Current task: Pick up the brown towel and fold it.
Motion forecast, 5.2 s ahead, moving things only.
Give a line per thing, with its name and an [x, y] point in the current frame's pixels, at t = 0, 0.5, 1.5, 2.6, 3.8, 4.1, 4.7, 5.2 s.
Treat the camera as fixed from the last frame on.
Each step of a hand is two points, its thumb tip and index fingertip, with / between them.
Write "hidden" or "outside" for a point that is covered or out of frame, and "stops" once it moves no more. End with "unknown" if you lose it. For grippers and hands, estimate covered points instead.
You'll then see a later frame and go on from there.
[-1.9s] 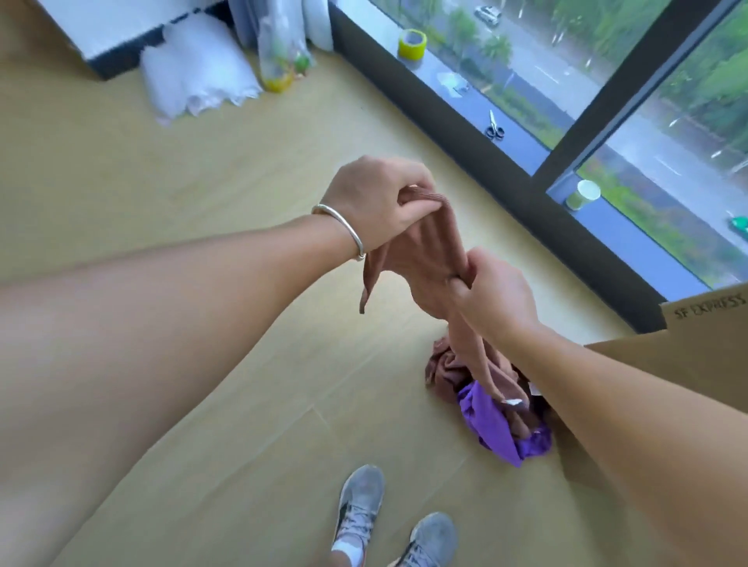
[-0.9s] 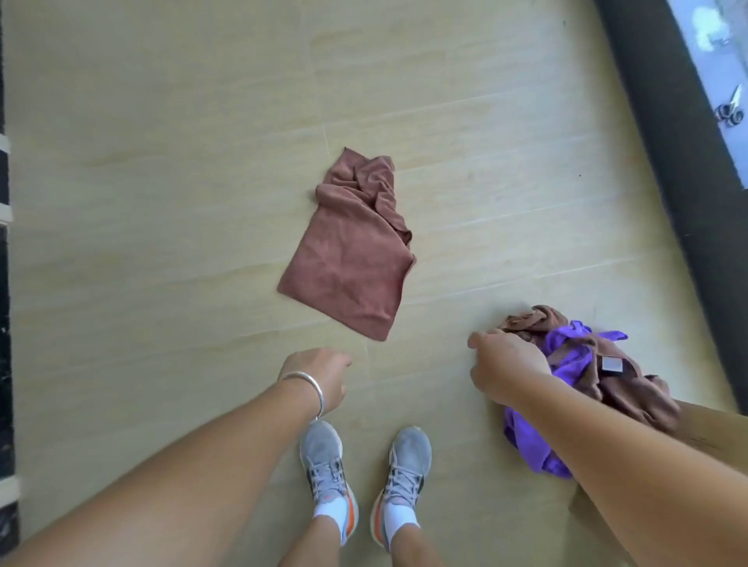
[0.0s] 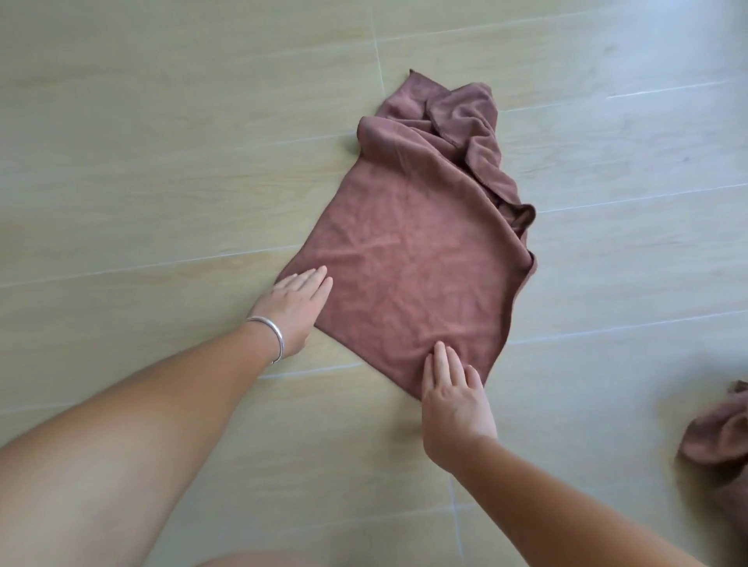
brown towel: [421, 240] [421, 232] hidden hidden [396, 396] [390, 311] [388, 293] [403, 309]
left hand: [303, 312]/[329, 272] [290, 318]/[314, 313] unknown
right hand: [433, 406]/[432, 347] [471, 356]/[456, 354] unknown

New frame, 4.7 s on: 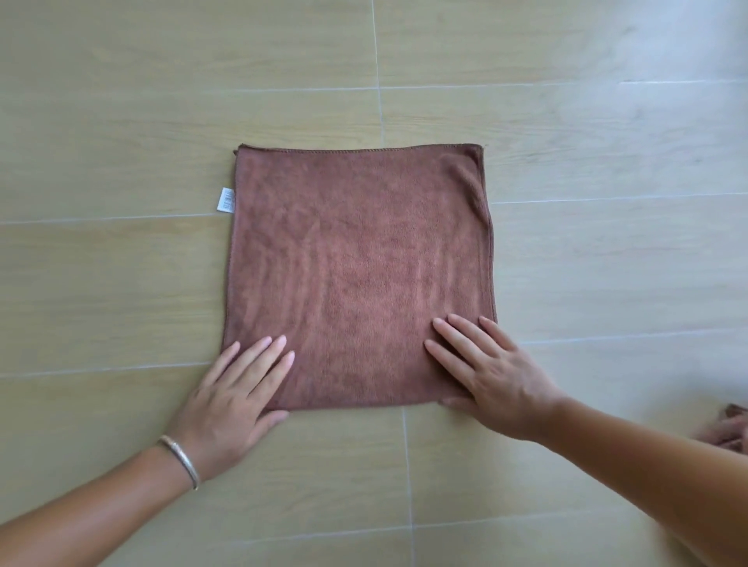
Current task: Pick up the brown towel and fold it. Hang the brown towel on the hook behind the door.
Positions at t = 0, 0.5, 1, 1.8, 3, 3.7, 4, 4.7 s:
brown towel: [360, 277] [368, 292] hidden hidden hidden hidden hidden hidden
left hand: [286, 408]/[286, 356] [118, 406]/[164, 365] unknown
right hand: [443, 393]/[434, 343] [557, 390]/[536, 356] unknown

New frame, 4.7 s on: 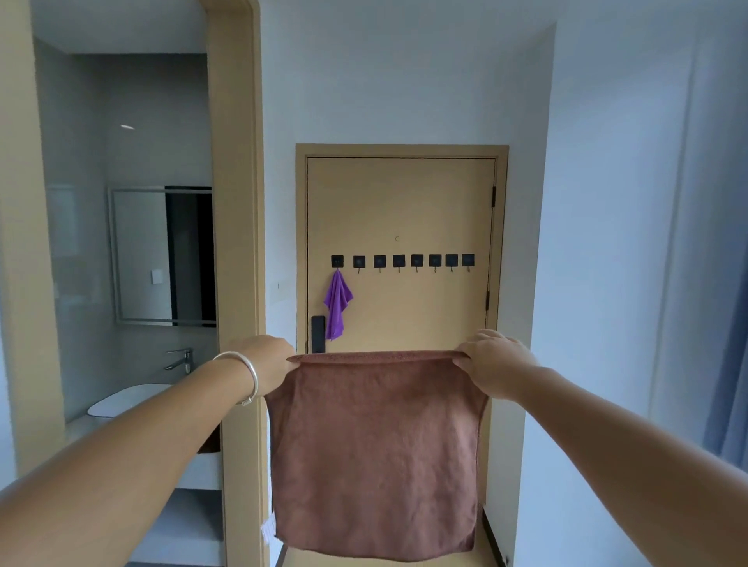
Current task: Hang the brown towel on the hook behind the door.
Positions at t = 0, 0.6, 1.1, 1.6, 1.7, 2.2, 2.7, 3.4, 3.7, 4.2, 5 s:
brown towel: [376, 454] [381, 369] [385, 344] [364, 319] [361, 321] [350, 319] [358, 302] [356, 293] [357, 293] [358, 299] [356, 290]
left hand: [298, 352]/[279, 372] [329, 311]/[317, 322] [342, 300]/[336, 306] [332, 286]/[327, 292] [329, 288]/[324, 294] [321, 286]/[318, 292] [334, 278]/[335, 284] [339, 269]/[346, 264] [343, 274]/[345, 271] [348, 290]/[349, 291] [397, 283]/[400, 277]
right hand: [455, 352]/[451, 354] [430, 311]/[427, 314] [424, 305]/[422, 308] [398, 286]/[400, 291] [394, 287]/[395, 293] [379, 287]/[381, 292] [383, 277]/[382, 282] [378, 270]/[369, 266] [371, 273]/[368, 270] [367, 293]/[365, 288] [425, 292]/[425, 286]

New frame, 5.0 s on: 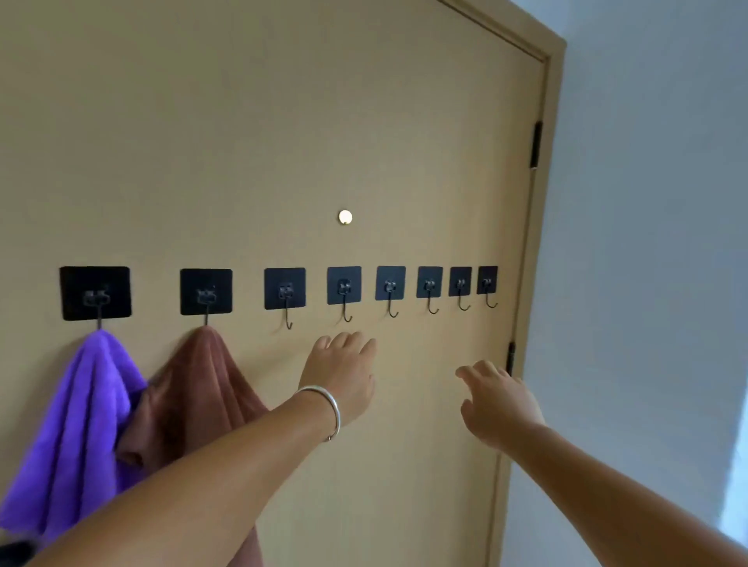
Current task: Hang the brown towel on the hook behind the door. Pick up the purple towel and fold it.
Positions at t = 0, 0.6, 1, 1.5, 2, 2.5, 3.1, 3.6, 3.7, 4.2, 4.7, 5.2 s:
left hand: [370, 367]/[372, 342] outside/[731, 387] outside unknown
right hand: [470, 395]/[455, 369] outside outside unknown

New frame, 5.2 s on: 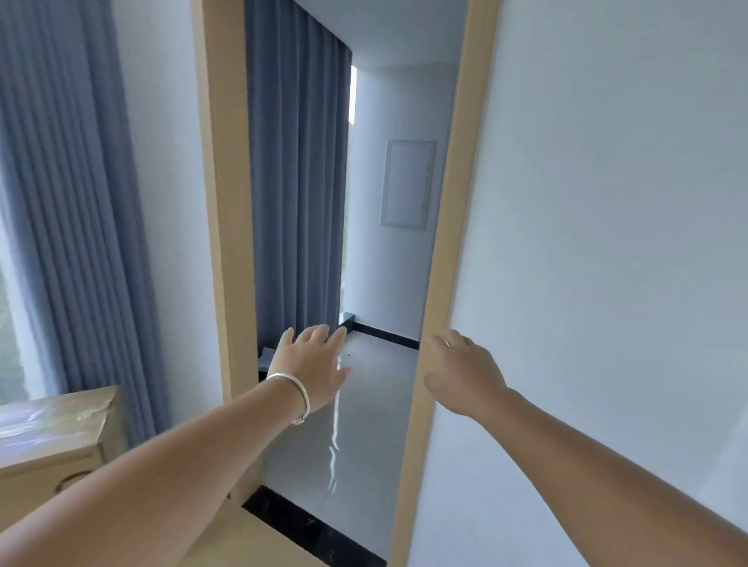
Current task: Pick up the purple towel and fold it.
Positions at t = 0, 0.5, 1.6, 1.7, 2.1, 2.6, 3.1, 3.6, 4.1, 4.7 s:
left hand: [349, 359]/[343, 320] [170, 364]/[149, 328] outside outside outside outside outside outside outside outside
right hand: [433, 370]/[430, 341] [261, 340]/[254, 314] outside outside outside outside outside outside outside outside

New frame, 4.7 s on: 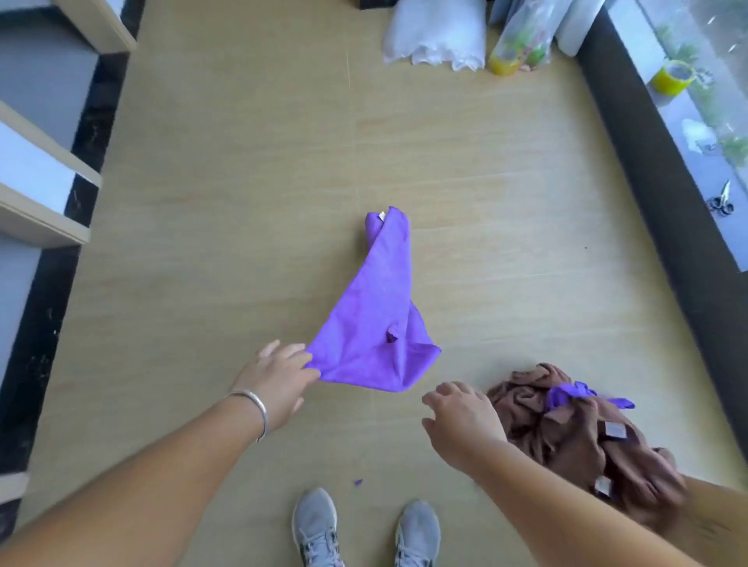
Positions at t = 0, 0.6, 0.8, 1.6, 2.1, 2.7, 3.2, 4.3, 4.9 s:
purple towel: [376, 318] [384, 328] [384, 328] [384, 332] [338, 360] [254, 401] [204, 201] [299, 378] [324, 353]
left hand: [301, 404]/[317, 378] [331, 412]/[334, 391] [349, 400]/[357, 369] [335, 380]/[349, 364] [262, 402]/[278, 377] [145, 362]/[161, 364] outside/[9, 126] [244, 441]/[241, 447] [282, 318]/[273, 300]
right hand: [422, 413]/[421, 396] [408, 415]/[410, 398] [421, 386]/[416, 368] [424, 371]/[422, 372] [421, 403]/[406, 397] [372, 338]/[358, 339] [357, 93]/[346, 102] [386, 416]/[387, 420] [363, 309]/[362, 293]

